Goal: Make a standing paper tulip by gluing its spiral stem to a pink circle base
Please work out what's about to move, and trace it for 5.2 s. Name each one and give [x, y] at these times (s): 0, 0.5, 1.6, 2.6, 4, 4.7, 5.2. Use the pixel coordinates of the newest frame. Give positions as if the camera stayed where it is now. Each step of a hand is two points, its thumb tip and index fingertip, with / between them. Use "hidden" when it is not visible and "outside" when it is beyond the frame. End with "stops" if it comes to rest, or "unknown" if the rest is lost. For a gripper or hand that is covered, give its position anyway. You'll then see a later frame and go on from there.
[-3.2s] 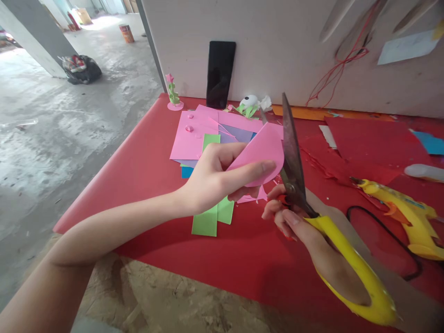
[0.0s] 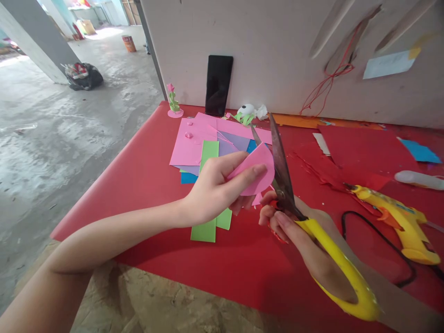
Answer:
left hand: [285, 163]/[245, 188] [288, 167]/[244, 194] [287, 176]/[247, 198] [284, 165]/[244, 192] [278, 169]/[239, 187] [285, 168]/[238, 189] [281, 170]/[239, 194]
right hand: [271, 206]/[266, 219] [271, 203]/[263, 214] [269, 206]/[260, 212] [268, 207]/[259, 208] [267, 205]/[264, 216] [265, 206]/[257, 207] [268, 208]/[260, 212]

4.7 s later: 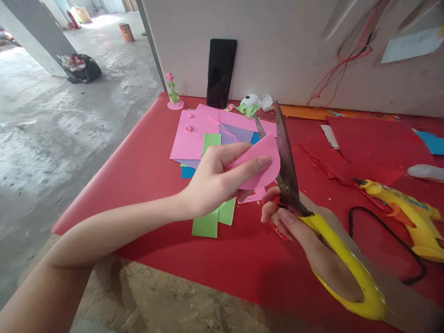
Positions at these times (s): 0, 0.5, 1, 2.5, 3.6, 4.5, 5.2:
pink paper circle cutout: [261, 157] [263, 164] [263, 164] [276, 174] [253, 137] [256, 151] [252, 147]
large scissors with yellow and red handles: [299, 208] [301, 210] [300, 211] [333, 191] [309, 215] [308, 218] [318, 208]
left hand: [296, 160]/[243, 184] [291, 162]/[244, 189] [287, 169]/[245, 190] [262, 178]/[303, 149] [272, 147]/[264, 180] [282, 158]/[286, 189] [273, 155]/[256, 190]
right hand: [270, 201]/[261, 202] [274, 203]/[264, 207] [274, 200]/[264, 210] [292, 188]/[303, 237] [276, 211]/[264, 211] [275, 206]/[261, 207] [283, 202]/[269, 202]

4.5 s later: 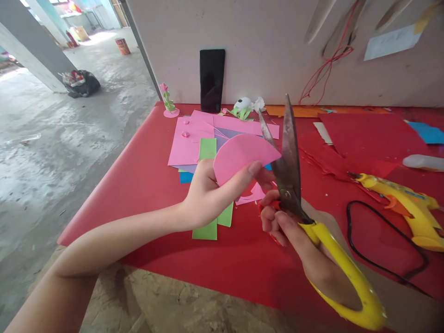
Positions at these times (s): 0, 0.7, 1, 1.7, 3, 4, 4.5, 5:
pink paper circle cutout: [243, 154] [240, 151] [237, 149] [235, 147] [234, 147] [233, 147] [233, 147] [251, 166]
large scissors with yellow and red handles: [300, 215] [309, 204] [304, 206] [300, 211] [298, 210] [297, 211] [296, 212] [313, 187]
left hand: [265, 160]/[274, 188] [259, 158]/[247, 191] [259, 157]/[240, 192] [262, 154]/[238, 186] [267, 155]/[237, 185] [253, 156]/[234, 184] [254, 156]/[235, 183] [274, 183]/[243, 202]
right hand: [268, 205]/[257, 207] [275, 200]/[264, 202] [273, 202]/[264, 201] [272, 208]/[261, 206] [267, 205]/[259, 204] [269, 205]/[260, 208] [270, 203]/[264, 211] [279, 189]/[278, 196]

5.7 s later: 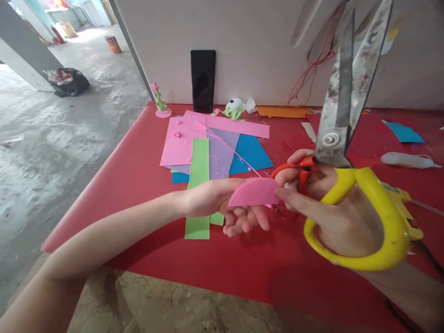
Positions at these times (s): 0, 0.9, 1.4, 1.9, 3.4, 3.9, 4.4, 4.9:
pink paper circle cutout: [255, 191] [253, 193] [220, 145] [219, 147] [225, 154] [224, 153] stops
large scissors with yellow and red handles: [337, 165] [330, 170] [290, 191] [282, 212] [278, 213] [278, 214] [279, 213] [281, 210]
left hand: [266, 183]/[262, 230] [276, 216]/[268, 220] [249, 152]/[231, 179] [255, 149]/[237, 177] [245, 156]/[232, 191] [245, 154]/[246, 184] [254, 151]/[245, 183] [245, 153]/[237, 182]
right hand: [274, 182]/[290, 197] [271, 189]/[279, 170] [256, 193]/[243, 184] [255, 207]/[248, 209] [255, 207]/[243, 209] [255, 208]/[244, 210] [256, 207]/[247, 211] [258, 207]/[251, 216]

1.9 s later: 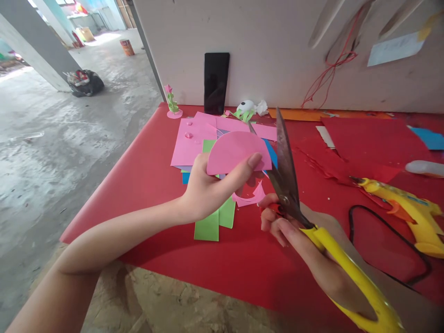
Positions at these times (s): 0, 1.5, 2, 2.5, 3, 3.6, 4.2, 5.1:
pink paper circle cutout: [238, 151] [242, 158] [242, 156] [240, 156] [239, 156] [240, 159] [244, 164] [245, 164]
left hand: [278, 154]/[255, 182] [265, 161]/[248, 195] [265, 158]/[263, 189] [276, 156]/[262, 188] [264, 157]/[253, 186] [267, 166]/[252, 189] [266, 169]/[250, 198] [269, 169]/[243, 201]

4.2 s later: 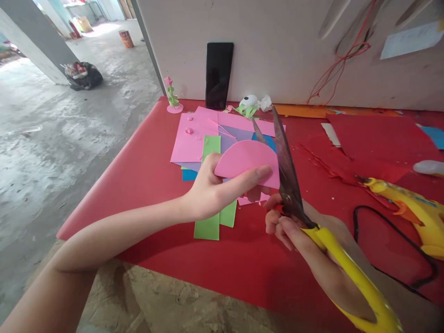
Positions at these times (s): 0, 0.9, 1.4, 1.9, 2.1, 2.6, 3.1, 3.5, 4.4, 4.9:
pink paper circle cutout: [249, 161] [250, 161] [253, 168] [249, 161] [250, 163] [248, 163] [251, 166] [270, 199] [274, 185] [277, 189]
large scissors with yellow and red handles: [302, 221] [303, 221] [327, 215] [313, 218] [307, 219] [308, 220] [306, 219] [313, 209] [326, 189] [337, 186]
left hand: [274, 167]/[255, 198] [277, 167]/[247, 201] [286, 182]/[252, 205] [277, 168]/[249, 197] [281, 172]/[248, 199] [278, 172]/[248, 199] [280, 173]/[246, 202] [293, 221]/[270, 225] [295, 183]/[278, 192] [293, 191]/[281, 194]
right hand: [273, 212]/[259, 212] [277, 215]/[269, 217] [293, 206]/[279, 213] unknown

